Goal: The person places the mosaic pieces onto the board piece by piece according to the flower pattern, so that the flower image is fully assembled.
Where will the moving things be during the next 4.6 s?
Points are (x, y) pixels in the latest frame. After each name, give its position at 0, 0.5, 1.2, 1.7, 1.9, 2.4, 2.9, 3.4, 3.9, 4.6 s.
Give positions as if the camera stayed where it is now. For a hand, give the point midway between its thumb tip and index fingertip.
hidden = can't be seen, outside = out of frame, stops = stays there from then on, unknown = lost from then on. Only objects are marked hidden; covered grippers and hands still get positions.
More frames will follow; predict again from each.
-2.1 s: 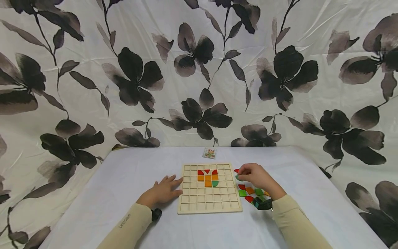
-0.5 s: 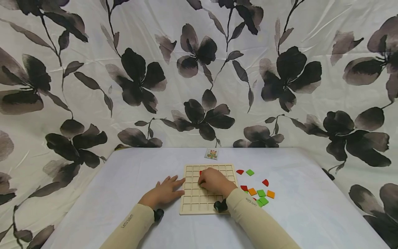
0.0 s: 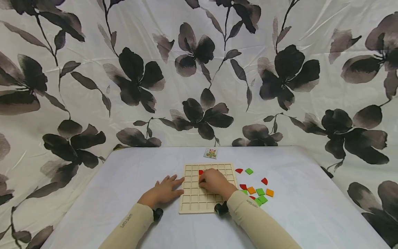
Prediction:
green square tile: (249, 171) (249, 171) (249, 171) (246, 170) (245, 169) (241, 168) (218, 183) (209, 191) stops
right hand: (194, 184) (195, 183) (212, 173) (240, 169) (241, 171) (234, 170) (211, 184) (203, 191) stops

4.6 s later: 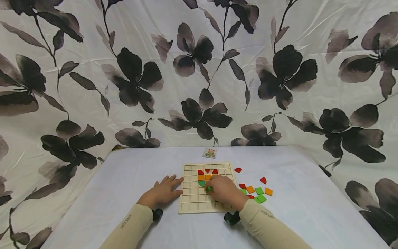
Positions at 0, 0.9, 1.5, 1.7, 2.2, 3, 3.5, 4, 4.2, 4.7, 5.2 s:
red quarter-circle tile: (242, 186) (241, 186) (229, 183) (221, 186) (218, 189) stops
red quarter-circle tile: (264, 181) (264, 181) (264, 181) (264, 181) (264, 181) (264, 179) (264, 178) (239, 177) (224, 180) (203, 189) (202, 191)
right hand: (202, 189) (235, 186) (219, 181) (213, 184) (211, 187) (245, 179) (255, 180) (231, 175) (217, 177) (196, 185) (194, 188)

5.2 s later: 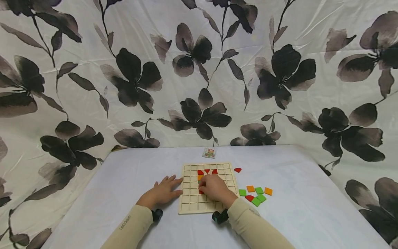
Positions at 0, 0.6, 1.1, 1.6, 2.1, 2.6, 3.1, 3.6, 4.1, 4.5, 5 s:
green square tile: (243, 192) (243, 192) (243, 192) (242, 193) (240, 186) (224, 189) stops
green square tile: (259, 190) (259, 190) (259, 190) (259, 190) (259, 190) (259, 190) (259, 190) (259, 190) (259, 190) (252, 183) (203, 185)
right hand: (194, 188) (200, 186) (233, 183) (235, 193) (231, 188) (216, 189) (218, 190) (239, 184) (253, 189) (244, 184) (199, 185)

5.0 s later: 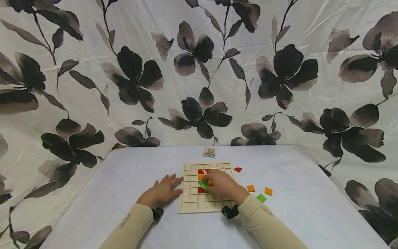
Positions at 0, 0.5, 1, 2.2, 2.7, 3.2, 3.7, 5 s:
green square tile: (204, 184) (194, 190) stops
green square tile: (261, 198) (261, 198) (261, 198) (261, 197) (260, 192) (219, 192) (210, 196) (210, 197)
right hand: (199, 184) (188, 190) (188, 190) (250, 194) (251, 193) (212, 191) (202, 196) (246, 189)

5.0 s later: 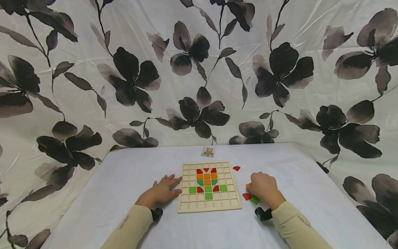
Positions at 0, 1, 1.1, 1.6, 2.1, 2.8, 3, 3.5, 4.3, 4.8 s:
orange square tile: (248, 186) (218, 192) (218, 193) stops
orange square tile: (267, 189) (267, 189) (267, 189) (267, 189) (267, 189) (266, 189) (260, 187) (226, 184) (201, 196) (200, 197)
right hand: (244, 188) (209, 192) (209, 193) (209, 195) (229, 188) (258, 191) (252, 189) (219, 185) (193, 196) (197, 197)

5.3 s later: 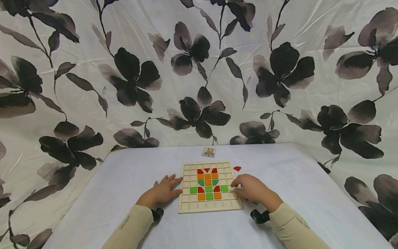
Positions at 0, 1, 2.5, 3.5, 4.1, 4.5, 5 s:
red quarter-circle tile: (245, 196) (241, 195) (224, 195) (225, 195) (225, 195) hidden hidden
red quarter-circle tile: (238, 168) (238, 168) (238, 168) (237, 168) (198, 190) (192, 197) (192, 198)
right hand: (227, 189) (236, 193) (218, 190) (230, 168) (191, 186) (184, 194) (183, 197)

